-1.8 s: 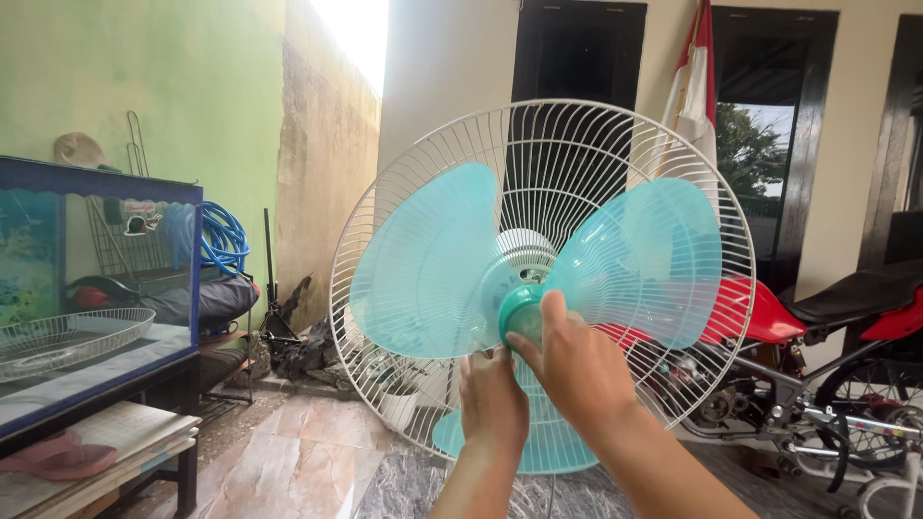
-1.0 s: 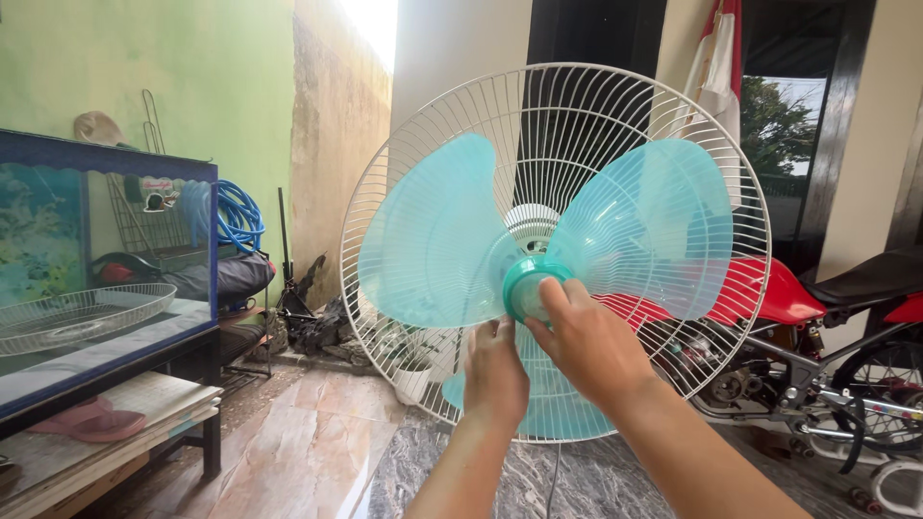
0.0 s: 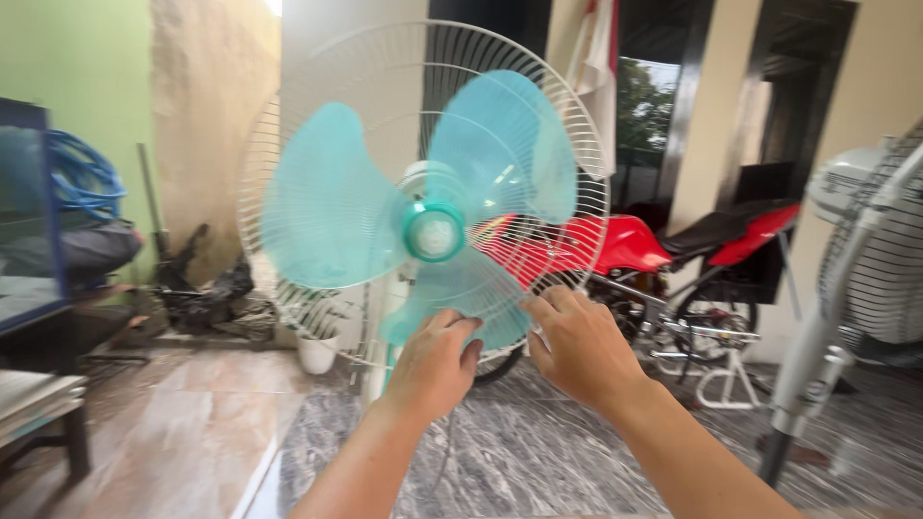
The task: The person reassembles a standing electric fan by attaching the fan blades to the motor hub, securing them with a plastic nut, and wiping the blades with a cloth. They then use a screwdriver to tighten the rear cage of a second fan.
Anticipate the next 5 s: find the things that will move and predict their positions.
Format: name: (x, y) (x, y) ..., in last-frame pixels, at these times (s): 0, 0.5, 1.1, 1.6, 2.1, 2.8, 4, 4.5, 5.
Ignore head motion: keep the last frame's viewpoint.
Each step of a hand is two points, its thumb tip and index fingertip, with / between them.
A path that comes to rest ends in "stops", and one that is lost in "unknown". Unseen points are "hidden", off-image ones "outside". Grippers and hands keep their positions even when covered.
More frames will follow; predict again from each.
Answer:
left hand: (477, 345)/(478, 322) (678, 385)/(679, 367) (914, 472)/(901, 458) outside outside unknown
right hand: (533, 335)/(526, 302) (729, 396)/(725, 363) outside outside outside unknown

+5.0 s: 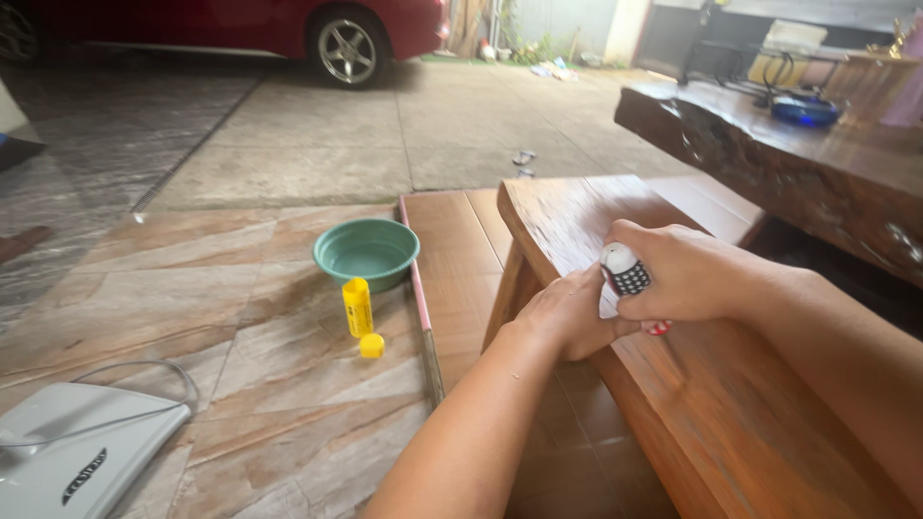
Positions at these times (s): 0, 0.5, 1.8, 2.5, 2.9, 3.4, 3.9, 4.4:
screwdriver with American flag handle: (642, 296) (518, 233) outside outside outside outside (12, 292) (180, 386)
left hand: (646, 329)/(609, 273) (533, 275)/(528, 260) outside outside outside outside (14, 351)/(1, 328) (105, 454)/(103, 440)
right hand: (620, 307)/(613, 261) (506, 259)/(503, 220) outside outside outside outside (13, 284)/(8, 235) (169, 376)/(169, 354)

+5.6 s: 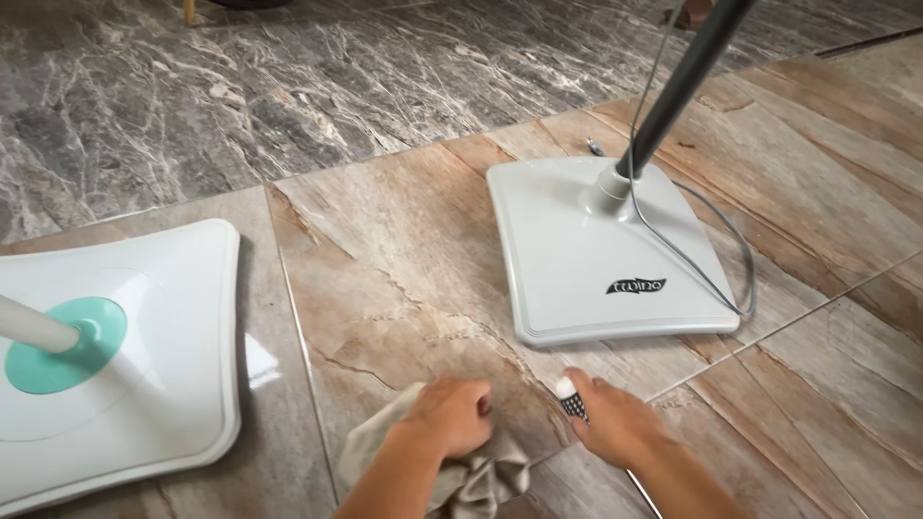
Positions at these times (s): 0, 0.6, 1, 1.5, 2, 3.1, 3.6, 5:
beige wiping cloth: (433, 464) (555, 377) (697, 320) (836, 411) outside outside outside hidden
yellow plastic tube container: outside outside outside outside outside outside outside (730, 337)
left hand: (482, 421)/(480, 414) (548, 321)/(549, 305) (645, 228)/(612, 247) (840, 257)/(808, 246) outside outside outside (884, 409)/(858, 365)
right hand: (573, 421)/(569, 371) (625, 363)/(627, 350) (806, 283)/(782, 297) (910, 374)/(881, 294) outside outside outside outside/(903, 392)

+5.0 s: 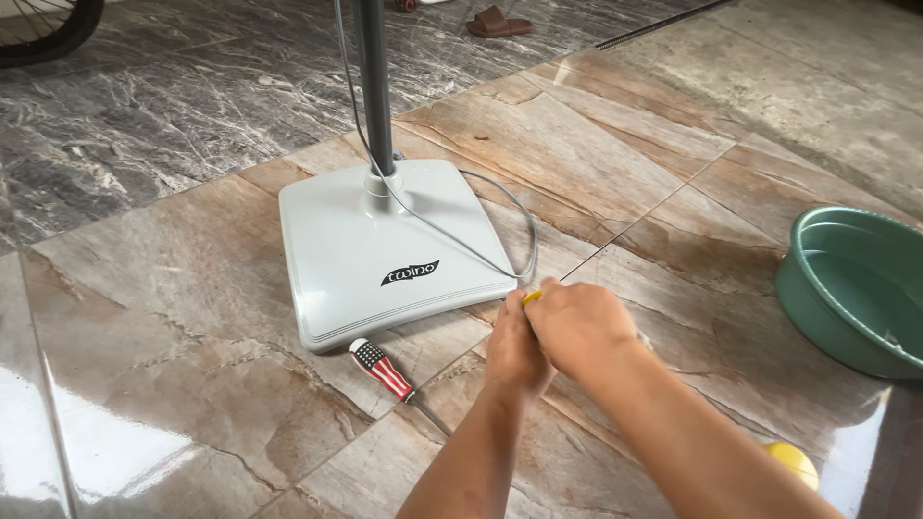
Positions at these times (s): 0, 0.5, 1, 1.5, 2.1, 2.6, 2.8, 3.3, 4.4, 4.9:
beige wiping cloth: hidden (532, 330) (536, 337) (541, 308) (538, 319) (577, 338) (593, 346) (633, 366) (709, 230) (717, 345)
yellow plastic tube container: (532, 303) (522, 330) (534, 340) (526, 349) (529, 349) (549, 347) (549, 345) (619, 366) (520, 313) (511, 327)
left hand: (555, 330)/(537, 300) (535, 362)/(517, 324) (539, 365)/(526, 319) (532, 356)/(511, 304) (542, 363)/(520, 309) (540, 374)/(534, 319) (553, 372)/(539, 314) (632, 398)/(606, 329) (557, 339)/(487, 266) (707, 396)/(680, 326)
right hand: (563, 325)/(556, 313) (540, 356)/(527, 317) (558, 355)/(542, 338) (534, 327)/(544, 266) (546, 324)/(558, 310) (553, 361)/(563, 385) (563, 344)/(558, 364) (658, 341)/(641, 330) (866, 172)/(853, 177) (784, 310)/(769, 300)

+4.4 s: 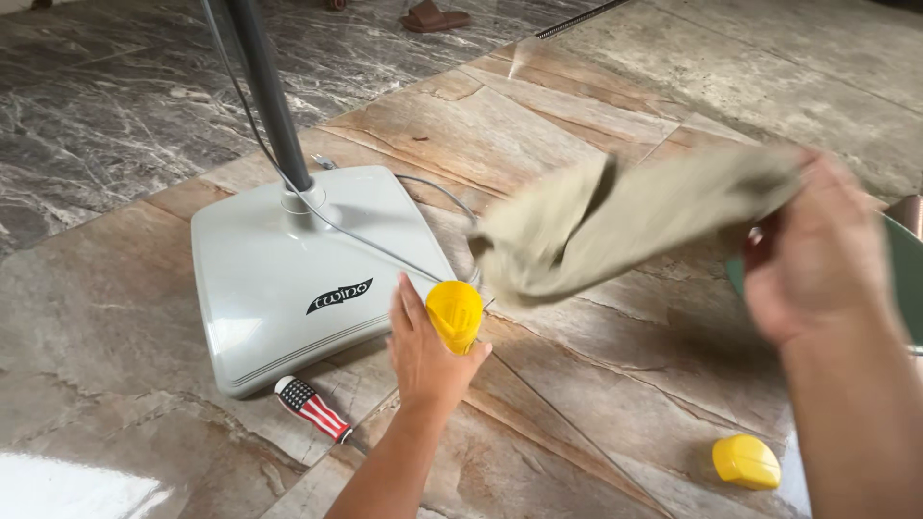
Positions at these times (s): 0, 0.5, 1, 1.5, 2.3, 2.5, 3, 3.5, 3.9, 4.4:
beige wiping cloth: (620, 219) (643, 339) (583, 426) (572, 428) (618, 415) (584, 491) (587, 390) (554, 442) (552, 434) (561, 435)
yellow plastic tube container: (454, 316) (445, 332) stops
left hand: (486, 344)/(405, 272) (634, 396)/(608, 320) (512, 421)/(489, 410) (509, 462)/(492, 461) (509, 381)/(525, 364) (468, 454)/(486, 429) (473, 385)/(486, 380) (465, 496)/(473, 483) (479, 450)/(474, 421) (508, 455)/(504, 407)
right hand: (770, 145)/(758, 152) (706, 297)/(691, 288) (668, 427)/(670, 410) (662, 427)/(666, 429) (723, 429)/(713, 422) (676, 507)/(680, 489) (699, 373)/(689, 369) (661, 439)/(673, 417) (630, 402)/(649, 405) (655, 372)/(661, 385)

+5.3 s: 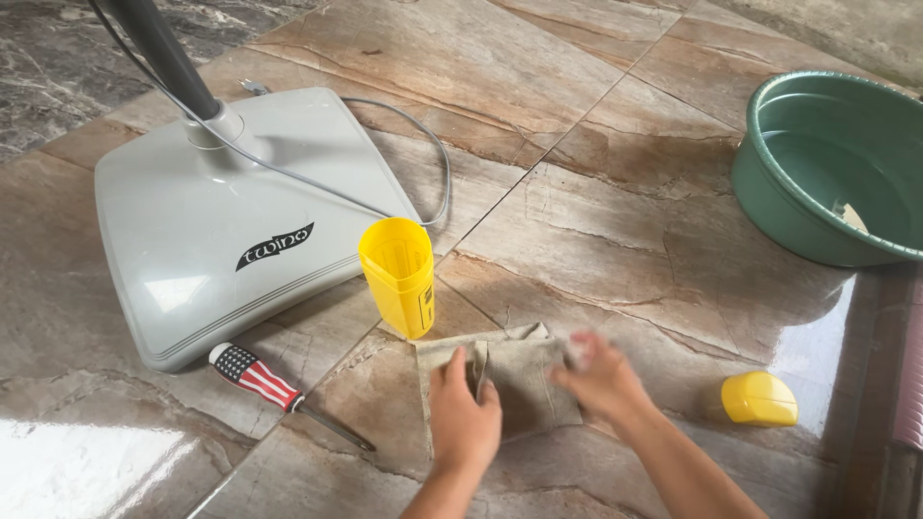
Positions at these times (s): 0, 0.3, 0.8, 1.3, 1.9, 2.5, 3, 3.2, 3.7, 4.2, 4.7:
beige wiping cloth: (502, 382) (485, 377) (464, 376) (481, 351) (457, 233) (390, 276) (368, 248) (381, 231) (483, 267) (590, 305) (545, 280)
yellow plastic tube container: (398, 278) (398, 278) (398, 278) (398, 278) (383, 264) (398, 321) (394, 296) (402, 284) (515, 295) (593, 306) (551, 280)
yellow plastic cap: (759, 399) (759, 399) (759, 399) (759, 399) (759, 399) (759, 399) (759, 399) (759, 399) (759, 399) (730, 401) (602, 222)
left hand: (486, 379)/(458, 348) (499, 381)/(500, 376) (456, 399)/(399, 375) (493, 372)/(478, 368) (399, 268)/(354, 225) (374, 291)/(378, 248) (418, 302)/(345, 219) (415, 294)/(344, 213) (547, 319)/(505, 219) (632, 337)/(568, 250) (584, 319)/(523, 242)
right hand: (553, 371)/(577, 336) (530, 391)/(546, 341) (503, 394)/(486, 376) (499, 401)/(505, 358) (454, 257)/(470, 194) (392, 287)/(388, 264) (375, 251)/(381, 218) (371, 272)/(379, 207) (605, 240)/(590, 232) (722, 419)/(730, 360) (595, 236)/(620, 178)

